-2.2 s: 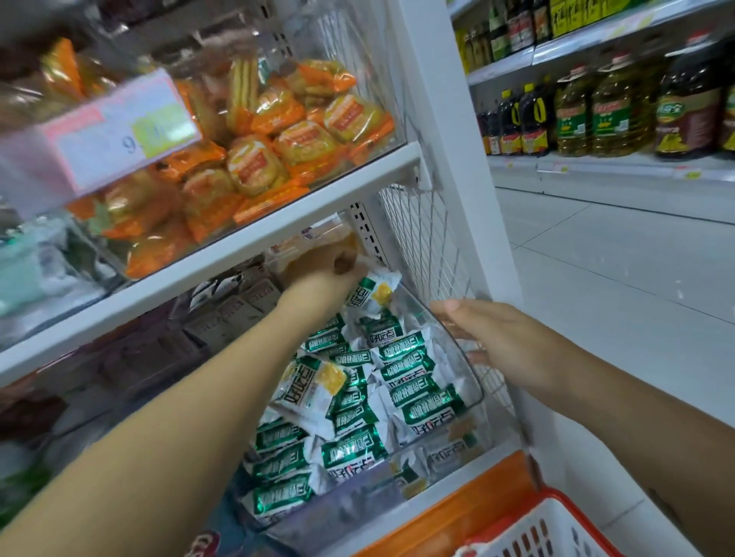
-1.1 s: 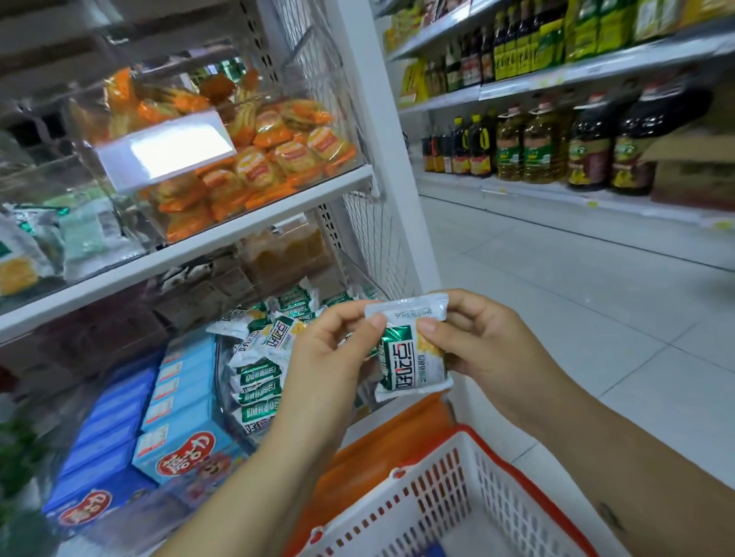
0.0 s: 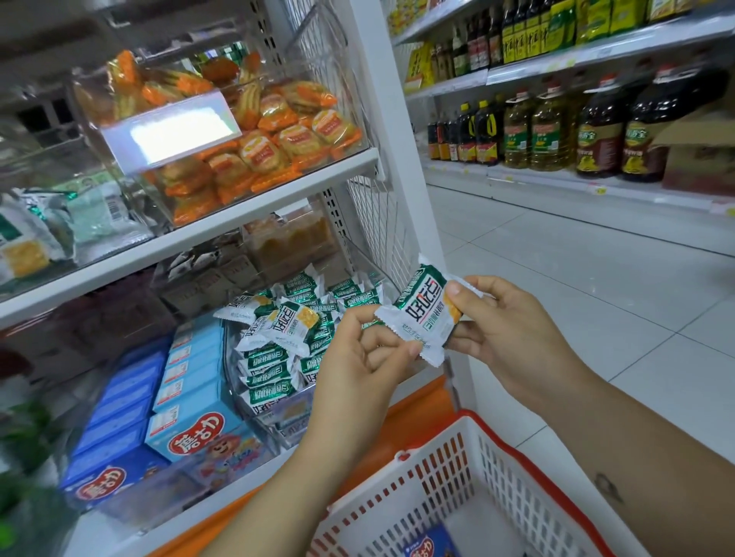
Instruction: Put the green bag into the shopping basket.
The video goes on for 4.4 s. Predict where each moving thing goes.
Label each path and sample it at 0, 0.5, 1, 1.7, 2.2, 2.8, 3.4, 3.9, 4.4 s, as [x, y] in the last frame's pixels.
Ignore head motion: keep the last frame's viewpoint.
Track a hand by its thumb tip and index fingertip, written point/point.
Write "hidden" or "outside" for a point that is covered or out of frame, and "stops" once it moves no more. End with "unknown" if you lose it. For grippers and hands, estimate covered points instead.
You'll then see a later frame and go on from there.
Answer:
green and white cracker packet: [425, 310] [395, 333] [383, 323] [381, 313] [386, 325] [270, 329] [267, 340] [272, 354] [272, 354]
left hand: [419, 342]/[404, 317] [378, 329]/[391, 316] [373, 329]/[355, 292] [373, 325]/[334, 263] [403, 375]/[388, 311] [277, 351]/[257, 310] [282, 343]/[281, 339] [346, 277]/[344, 271] [365, 287]/[358, 285]
right hand: [446, 286]/[443, 285] [411, 340]/[403, 326] [410, 338]/[399, 329] [411, 331]/[408, 306] [408, 328]/[405, 313] [391, 330]/[380, 320] [394, 297]/[386, 290] [376, 261]/[370, 261] [383, 284]/[370, 288]

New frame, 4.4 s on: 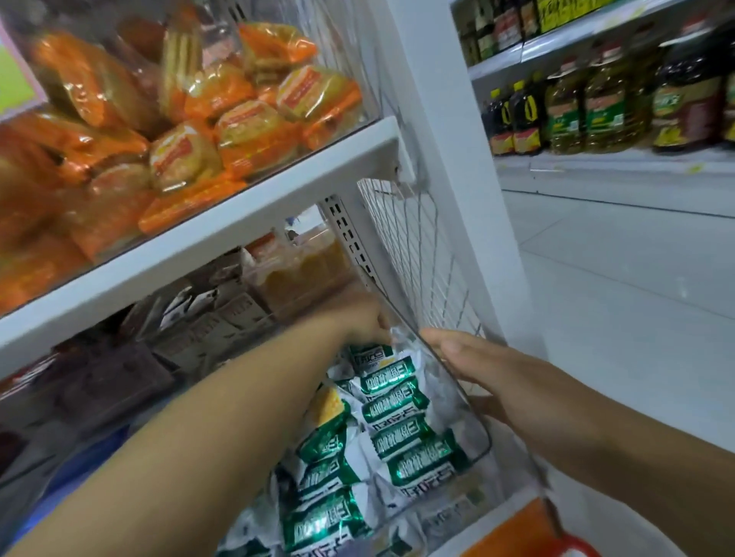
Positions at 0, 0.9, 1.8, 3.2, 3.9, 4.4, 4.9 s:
green and white cracker packet: [370, 354] [346, 428] outside outside outside outside outside
left hand: [396, 337]/[385, 334] [305, 396]/[311, 400] outside outside outside outside outside
right hand: [426, 360]/[404, 362] [376, 474]/[373, 346] outside outside outside outside outside

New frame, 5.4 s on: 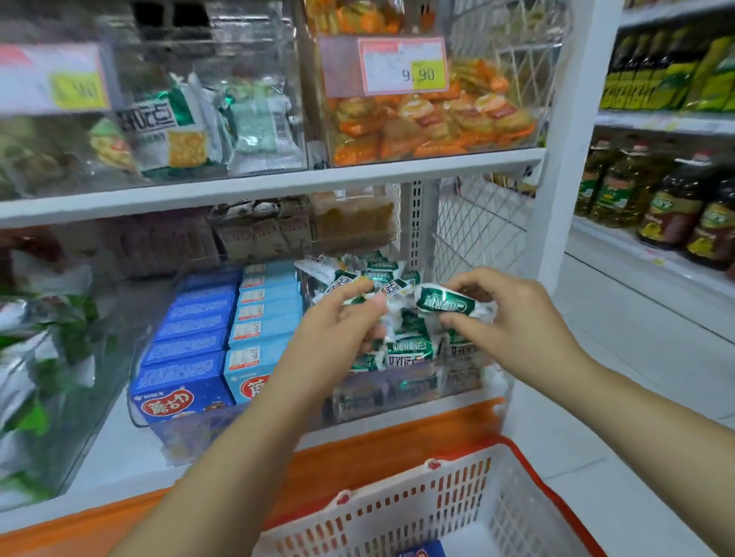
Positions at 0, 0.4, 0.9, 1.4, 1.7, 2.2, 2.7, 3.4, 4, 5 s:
green and white cracker packet: [450, 303] [367, 258] [377, 272] [366, 271] stops
green and white cracker packet: hidden hidden [407, 282] [407, 282] [407, 282] [407, 287] [443, 246] [458, 435] [473, 402] [461, 413]
left hand: [384, 291]/[383, 281] [342, 252]/[345, 234] [401, 250]/[400, 240] [416, 247]/[415, 248] [427, 252]/[407, 255] [426, 277]/[416, 273] [436, 233]/[443, 230] [467, 430]/[466, 402] [447, 443]/[439, 447] [436, 434]/[433, 417]
right hand: [438, 316]/[440, 293] [363, 265]/[357, 247] [413, 238]/[407, 232] [445, 254]/[451, 232] [457, 284]/[470, 252] [464, 284]/[467, 256] [471, 288]/[482, 253] [462, 436]/[458, 403] [475, 394]/[483, 379] [471, 408]/[463, 395]

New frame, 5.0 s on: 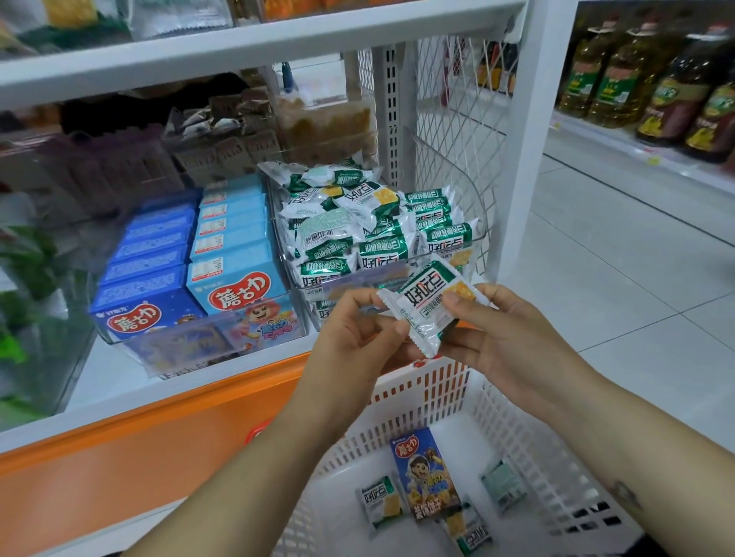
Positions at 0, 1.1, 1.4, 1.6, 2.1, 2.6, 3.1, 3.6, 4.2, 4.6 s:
green and white cracker packet: [327, 230] [327, 230] [327, 230] [327, 230] [326, 235] [331, 246] [313, 291] [354, 287] [408, 137] [416, 144]
green and white cracker packet: [432, 302] [410, 331] [420, 315] [361, 278] [195, 242] [223, 260] [259, 277] [305, 258] [405, 111] [413, 122]
left hand: [407, 324]/[404, 309] [407, 331]/[404, 311] [391, 300]/[399, 315] [358, 298]/[364, 280] [208, 249]/[205, 250] [227, 251]/[226, 244] [314, 287]/[310, 264] [339, 311]/[327, 220] [394, 127]/[393, 78] [415, 152]/[424, 121]
right hand: [441, 295]/[436, 288] [421, 325]/[426, 277] [399, 333]/[395, 305] [371, 274]/[366, 258] [325, 248]/[312, 198] [341, 220]/[321, 231] [313, 248]/[303, 259] [351, 311]/[327, 252] [406, 152]/[396, 125] [416, 154]/[406, 114]

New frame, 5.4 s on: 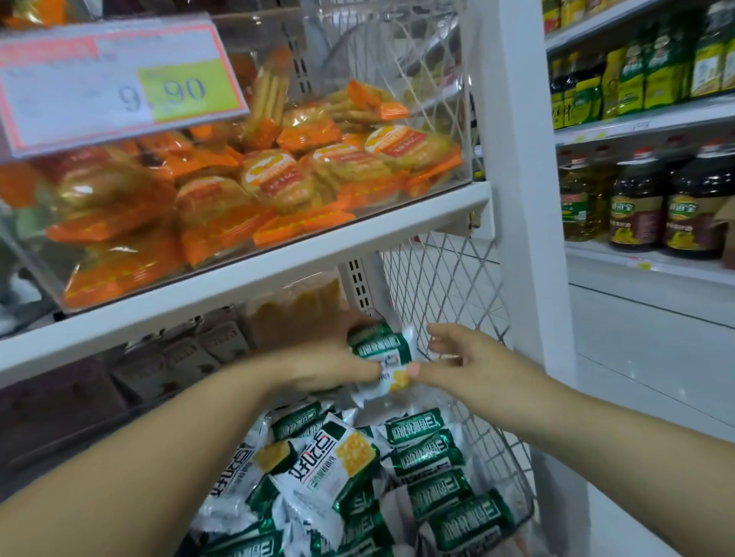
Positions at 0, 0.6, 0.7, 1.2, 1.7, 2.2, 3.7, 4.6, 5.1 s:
green and white cracker packet: [384, 362] [376, 353] [366, 334] [358, 355] [373, 366] [382, 392] hidden hidden hidden
green and white cracker packet: [367, 336] [362, 328] [349, 313] [336, 336] [352, 344] [374, 367] hidden hidden hidden
green and white cracker packet: [327, 465] [327, 465] [327, 465] [327, 465] [327, 465] [327, 465] [324, 459] [338, 379] [373, 331]
left hand: [379, 379]/[382, 337] [377, 358]/[360, 326] [371, 343]/[359, 324] [360, 364]/[343, 331] [372, 373]/[363, 339] [382, 392]/[369, 351] [311, 419]/[306, 373] [358, 385]/[357, 369] [385, 332]/[373, 307]
right hand: [401, 364]/[415, 318] [419, 361]/[413, 356] [418, 360]/[416, 351] [416, 360]/[418, 346] [413, 364]/[414, 349] [410, 365]/[416, 345] [306, 466]/[314, 409] [355, 368]/[352, 324] [426, 375]/[414, 345]

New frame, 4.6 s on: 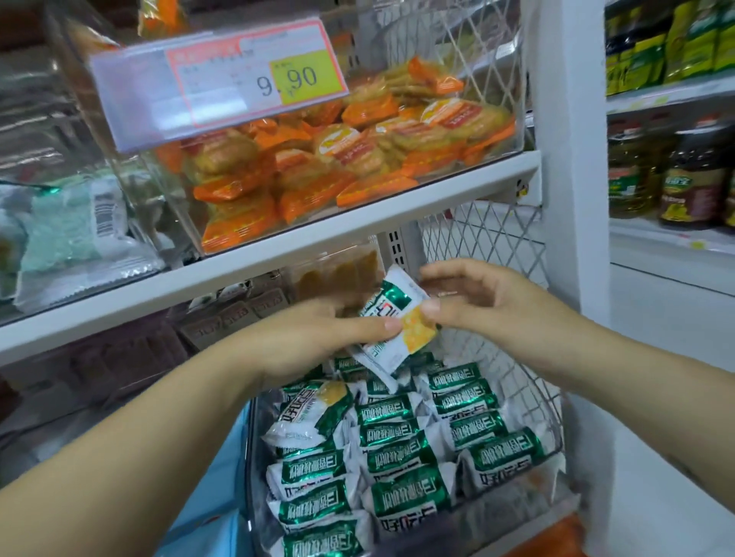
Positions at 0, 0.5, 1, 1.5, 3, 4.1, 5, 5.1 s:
green and white cracker packet: [394, 325] [415, 295] [399, 322] [407, 341] hidden hidden hidden hidden
green and white cracker packet: [308, 413] [308, 413] [308, 413] [308, 413] [308, 413] [317, 417] [392, 321] [402, 311]
green and white cracker packet: hidden hidden hidden hidden hidden [262, 369] [375, 303] [387, 297]
left hand: [413, 329]/[406, 322] [426, 295]/[415, 274] [410, 325]/[392, 286] [420, 336]/[411, 308] [328, 346]/[344, 337] [264, 361]/[263, 362] [395, 309]/[381, 314] [412, 305]/[387, 319]
right hand: [413, 312]/[405, 281] [466, 332]/[454, 306] [450, 343]/[449, 301] [449, 354]/[448, 301] [451, 369]/[439, 318] [312, 440]/[297, 376] [490, 394]/[489, 320] [507, 413]/[506, 341]

